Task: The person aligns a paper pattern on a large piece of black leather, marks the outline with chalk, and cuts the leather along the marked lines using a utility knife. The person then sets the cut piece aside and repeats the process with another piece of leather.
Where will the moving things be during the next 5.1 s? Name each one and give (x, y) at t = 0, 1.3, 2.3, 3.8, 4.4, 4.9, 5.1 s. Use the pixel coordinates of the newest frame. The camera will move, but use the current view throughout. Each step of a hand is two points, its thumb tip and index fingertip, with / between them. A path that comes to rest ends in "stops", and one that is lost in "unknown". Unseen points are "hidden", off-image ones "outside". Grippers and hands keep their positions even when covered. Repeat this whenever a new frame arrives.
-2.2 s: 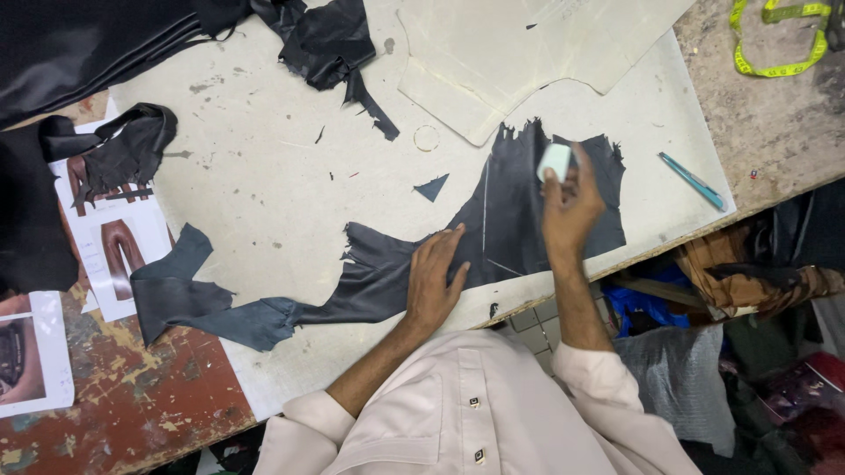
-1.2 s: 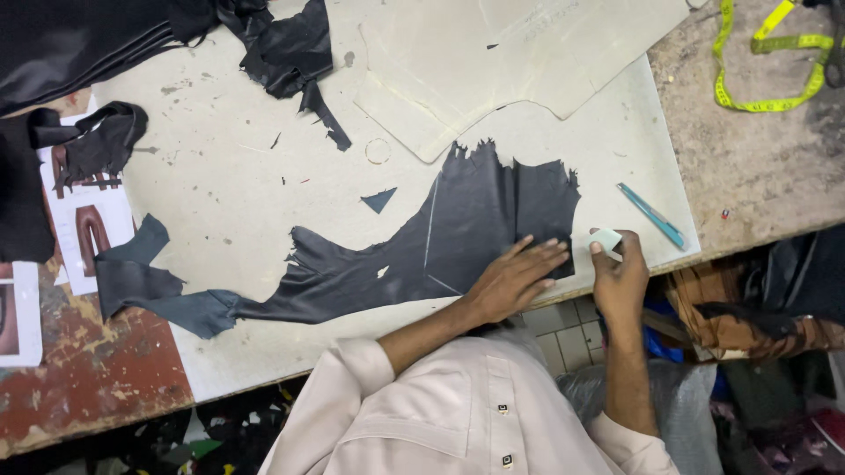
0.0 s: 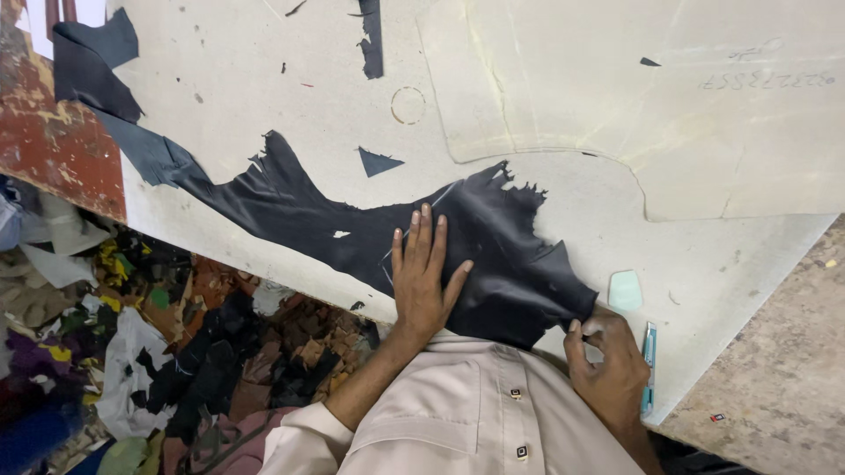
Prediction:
pale green tailor's chalk: (625, 290) (484, 216) (449, 190) (527, 335) (659, 338) (696, 303) (696, 302)
chalk-marked black leather piece: (491, 264) (471, 261) (471, 261) (471, 261) (471, 261) (471, 261) (486, 264)
left hand: (469, 265)/(440, 220) (287, 211)/(278, 189) (289, 209)/(285, 189) (324, 204)/(288, 176) (542, 396)/(558, 370) (520, 387)/(511, 377) (513, 379)/(509, 374)
right hand: (573, 322)/(586, 323) (499, 231)/(489, 214) (465, 209)/(450, 191) (521, 353)/(534, 333) (654, 358)/(678, 325) (687, 315)/(713, 291) (629, 303)/(647, 283)

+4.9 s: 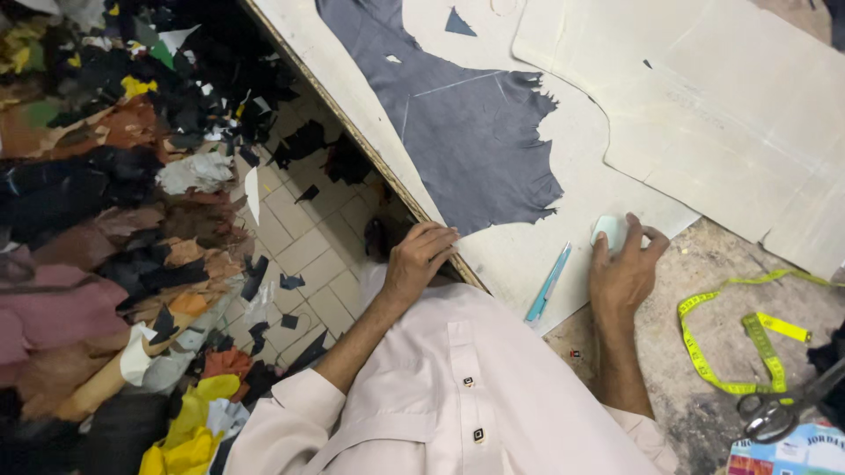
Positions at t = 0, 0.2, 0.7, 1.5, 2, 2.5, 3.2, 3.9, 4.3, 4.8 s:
pale green tailor's chalk: (609, 232) (608, 232) (607, 232) (607, 232) (607, 232) (561, 226) (463, 216) (431, 171) (405, 139) (451, 201)
left hand: (455, 250)/(456, 234) (453, 243)/(454, 233) (446, 227)/(454, 209) (449, 227)/(461, 213) (449, 243)/(460, 226) (453, 263)/(456, 252) stops
right hand: (601, 236)/(626, 217) (568, 214)/(587, 201) (543, 164)/(554, 161) (548, 178)/(549, 165) (600, 252)/(623, 228) (556, 234)/(569, 218) (467, 225)/(463, 202) (435, 179)/(430, 157) (411, 147)/(404, 125) (457, 209)/(450, 188)

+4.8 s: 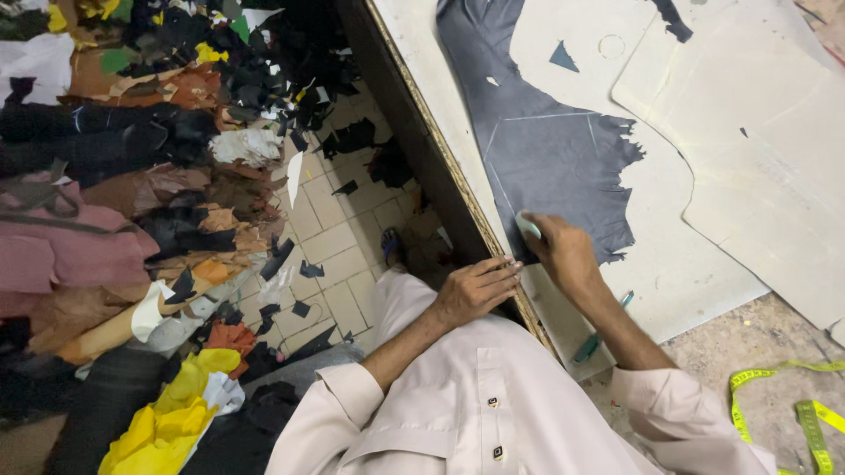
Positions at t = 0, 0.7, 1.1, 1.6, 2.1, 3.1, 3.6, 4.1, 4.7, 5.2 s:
pale green tailor's chalk: (528, 226) (608, 172) (606, 157) (581, 274) (689, 318) stops
teal utility knife: (597, 335) (597, 335) (597, 335) (597, 335) (597, 335) (610, 218) (759, 244) (640, 305) (579, 251) (609, 130)
chalk-marked black leather piece: (557, 178) (557, 178) (557, 178) (557, 178) (620, 162) (564, 164) (681, 118) (611, 209) (625, 199) (616, 221)
left hand: (512, 291)/(515, 278) (547, 273)/(553, 261) (511, 277)/(515, 269) (496, 268)/(501, 259) (577, 176)/(588, 90) (483, 161)/(535, 118) (549, 19)/(558, 15) (470, 146)/(494, 142) (563, 151)/(581, 125) (590, 156)/(638, 170)
right hand: (527, 235)/(526, 213) (605, 179)/(621, 154) (601, 165)/(617, 142) (577, 280)/(590, 257) (674, 323)/(703, 305) (581, 229)/(624, 225) (728, 270)/(732, 249) (619, 324)/(635, 316) (561, 280)/(579, 270) (601, 157)/(624, 152)

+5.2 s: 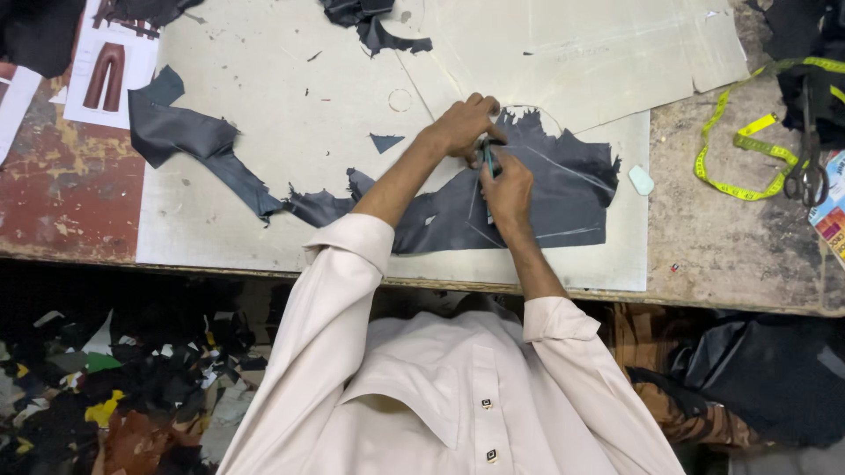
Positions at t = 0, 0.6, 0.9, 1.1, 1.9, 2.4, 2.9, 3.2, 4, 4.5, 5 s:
teal utility knife: (488, 165) (470, 165) (469, 167) (469, 172) (514, 257) (503, 260) (578, 281) (628, 214) (528, 124) (577, 117) (572, 113)
chalk-marked black leather piece: (548, 191) (543, 187) (543, 187) (544, 186) (536, 184) (544, 189) (541, 191) (538, 194) (526, 200) (525, 202) (522, 208)
long blue-black leather offcut: hidden hidden hidden hidden (309, 208) (298, 158) stops
left hand: (470, 165)/(506, 140) (482, 164)/(507, 147) (484, 165)/(508, 145) (484, 164)/(508, 146) (411, 215)/(398, 207) (462, 242)/(478, 203) (463, 243)/(467, 193) (478, 259)/(465, 225) (494, 153)/(492, 82) (512, 132)/(522, 104) (523, 131)/(522, 123)
right hand: (485, 165)/(491, 147) (482, 165)/(490, 146) (481, 169)/(488, 148) (479, 179)/(486, 156) (515, 264)/(509, 242) (491, 250)/(478, 234) (566, 266)/(541, 254) (594, 211)/(584, 196) (535, 142)/(514, 134) (562, 150)/(556, 140) (557, 150)/(546, 139)

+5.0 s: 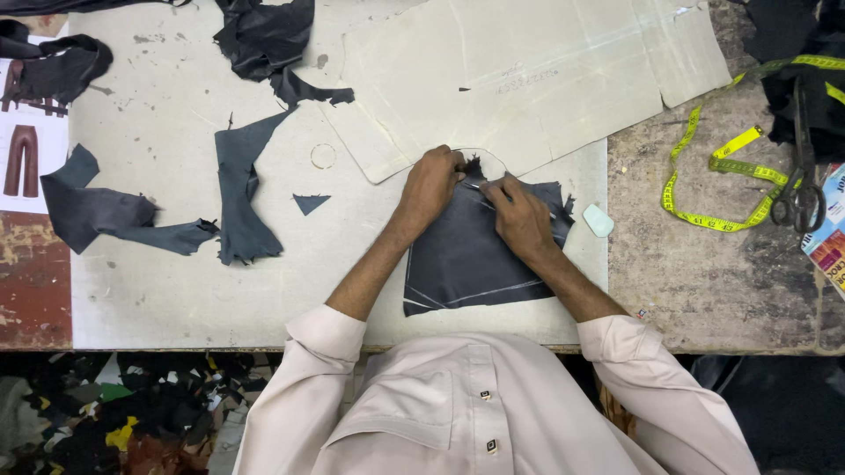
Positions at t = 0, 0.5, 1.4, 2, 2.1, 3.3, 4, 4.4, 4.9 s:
teal utility knife: (478, 189) (466, 185) (610, 248) (494, 292) (494, 294) (632, 265) (651, 266) stops
chalk-marked black leather piece: (473, 253) (471, 252) (482, 248) (487, 234) (487, 235) (489, 249) (452, 227) (452, 124) (415, 79)
small ragged black leather strip: hidden hidden (376, 97) (244, 81) stops
left hand: (463, 174)/(461, 166) (459, 171)/(457, 164) (328, 112)/(319, 103) (478, 300)/(489, 265) (477, 301)/(490, 265) (429, 244)/(413, 206) (412, 230)/(408, 181) (417, 95)/(444, 62) (378, 13)/outside
right hand: (499, 195)/(486, 185) (487, 192)/(476, 183) (629, 271)/(620, 255) (503, 307)/(495, 304) (502, 306)/(494, 303) (633, 280)/(632, 262) (509, 232)/(527, 226) (509, 175)/(524, 160) (453, 135)/(454, 121)

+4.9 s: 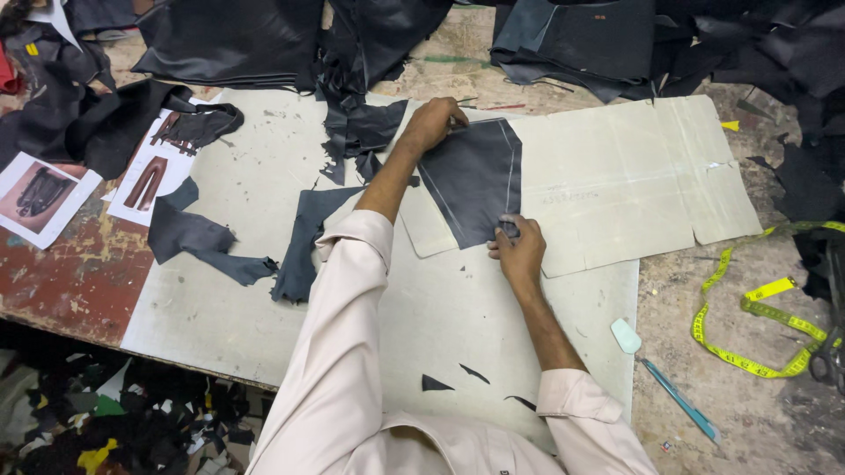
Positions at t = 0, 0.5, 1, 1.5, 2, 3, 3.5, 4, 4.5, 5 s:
chalk-marked black leather piece: (473, 178) (477, 182) (737, 354) (722, 335) stops
long blue-black leather offcut: (280, 264) (280, 264) (275, 265) (273, 263) (435, 362) (427, 71) (460, 73) stops
small ragged black leather strip: (334, 152) (334, 152) hidden hidden hidden hidden (307, 284) (227, 224) (286, 238) (264, 290)
large crumpled black leather piece: (376, 37) (376, 37) (376, 37) (376, 37) (376, 37) (376, 37) (376, 37) (314, 63) (326, 117) (313, 149)
left hand: (455, 126)/(474, 118) (451, 123)/(464, 93) (349, 169)/(353, 157) (264, 274)/(250, 257) (399, 412)/(405, 398) (313, 200)/(310, 169) (278, 279)/(302, 281) (205, 237)/(179, 187) (260, 217)/(276, 189) (230, 254)/(252, 249)
right hand: (499, 230)/(501, 218) (518, 226)/(521, 213) (791, 395)/(804, 387) (624, 377)/(636, 358) (475, 397)/(453, 367) (442, 105)/(429, 75) (358, 117)/(358, 87) (261, 204)/(250, 191) (348, 324)/(356, 299) (415, 272)/(421, 257)

